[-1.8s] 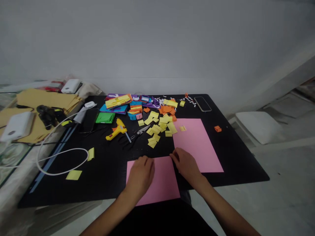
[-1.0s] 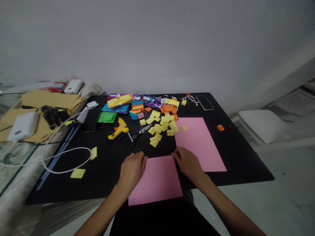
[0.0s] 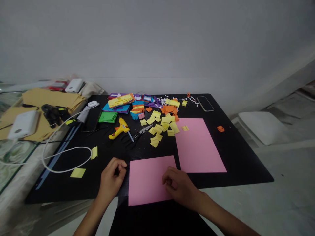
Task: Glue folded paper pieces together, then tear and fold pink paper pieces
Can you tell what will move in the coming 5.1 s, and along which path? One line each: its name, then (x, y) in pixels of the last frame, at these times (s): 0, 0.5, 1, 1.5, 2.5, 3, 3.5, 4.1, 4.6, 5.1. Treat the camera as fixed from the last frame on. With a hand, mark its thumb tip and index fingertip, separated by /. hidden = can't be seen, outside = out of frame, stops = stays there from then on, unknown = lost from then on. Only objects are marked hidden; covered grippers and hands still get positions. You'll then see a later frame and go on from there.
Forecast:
pink paper sheet: (153, 180) (152, 180) (151, 174) (156, 191) (158, 156) (159, 158) (161, 171) (162, 167) (153, 182) (147, 188)
left hand: (124, 165)/(126, 167) (138, 173)/(142, 170) (130, 181)/(141, 169) (138, 167)/(141, 170) (138, 151)/(135, 147) (139, 160)/(142, 158) (144, 163)/(146, 168) (144, 160)/(143, 168) (157, 159)/(162, 149) (161, 154)/(164, 145)
right hand: (171, 184)/(164, 186) (165, 203)/(157, 193) (159, 188)/(171, 180) (170, 174)/(166, 174) (177, 150)/(176, 142) (181, 148)/(179, 150) (177, 148)/(176, 154) (179, 143)/(179, 147) (165, 153)/(170, 150) (163, 145)/(163, 146)

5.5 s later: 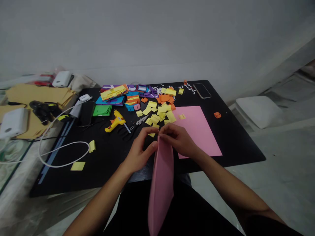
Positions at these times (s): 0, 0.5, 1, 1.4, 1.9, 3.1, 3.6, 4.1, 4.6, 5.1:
pink paper sheet: (162, 182) (162, 171) (157, 165) (158, 167) (158, 167) (158, 167) (158, 167) (154, 169) (140, 166) (136, 164)
left hand: (158, 141)/(159, 131) (146, 139)/(141, 144) (153, 152)/(152, 140) (154, 158)/(152, 141) (155, 158)/(153, 141) (154, 157)/(153, 140) (153, 154)/(155, 138) (152, 155)/(152, 139) (147, 153)/(145, 140) (142, 164)/(137, 146)
right hand: (158, 135)/(160, 136) (166, 135)/(164, 134) (160, 149)/(156, 141) (160, 151)/(152, 139) (159, 151)/(152, 138) (160, 149)/(153, 137) (159, 148)/(153, 137) (160, 148)/(154, 136) (160, 155)/(157, 141) (163, 158)/(162, 141)

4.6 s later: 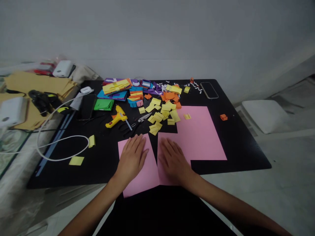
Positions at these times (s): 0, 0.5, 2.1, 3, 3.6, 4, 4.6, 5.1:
pink paper sheet: (140, 165) (136, 163) (145, 134) (149, 140) (148, 147) (143, 154) (144, 156) (143, 157)
left hand: (148, 152)/(146, 139) (142, 163)/(138, 144) (145, 118)/(157, 130) (156, 129)/(156, 126) (156, 131)/(157, 128) (155, 131)/(154, 131) (156, 134)/(152, 134) (156, 135)/(153, 135)
right hand: (161, 155)/(159, 140) (163, 158)/(163, 141) (161, 123)/(162, 124) (159, 125)/(158, 127) (161, 123)/(161, 127) (156, 131)/(157, 133) (157, 134)/(158, 130) (156, 135)/(157, 131)

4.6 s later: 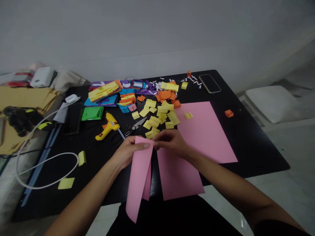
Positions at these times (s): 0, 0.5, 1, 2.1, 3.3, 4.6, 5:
left hand: (152, 145)/(149, 144) (153, 146)/(150, 145) (152, 145)/(149, 145) (152, 145)/(150, 145) (153, 146)/(151, 145) (146, 134)/(141, 140) (146, 133)/(144, 138)
right hand: (153, 146)/(154, 141) (153, 147)/(153, 141) (152, 148)/(152, 142) (152, 148)/(152, 143) (152, 148)/(153, 143) (155, 138)/(159, 143) (156, 138)/(160, 142)

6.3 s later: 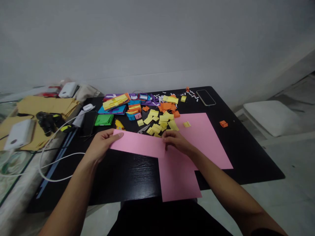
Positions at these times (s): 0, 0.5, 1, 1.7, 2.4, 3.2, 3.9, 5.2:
pink paper sheet: (138, 144) (163, 155) (170, 165) (172, 167) stops
left hand: (126, 135)/(126, 136) (153, 139)/(149, 145) (159, 148)/(154, 152) (155, 148)/(155, 141) stops
right hand: (161, 141)/(164, 142) (155, 143)/(154, 145) (155, 143)/(156, 141) (155, 145)/(156, 140) stops

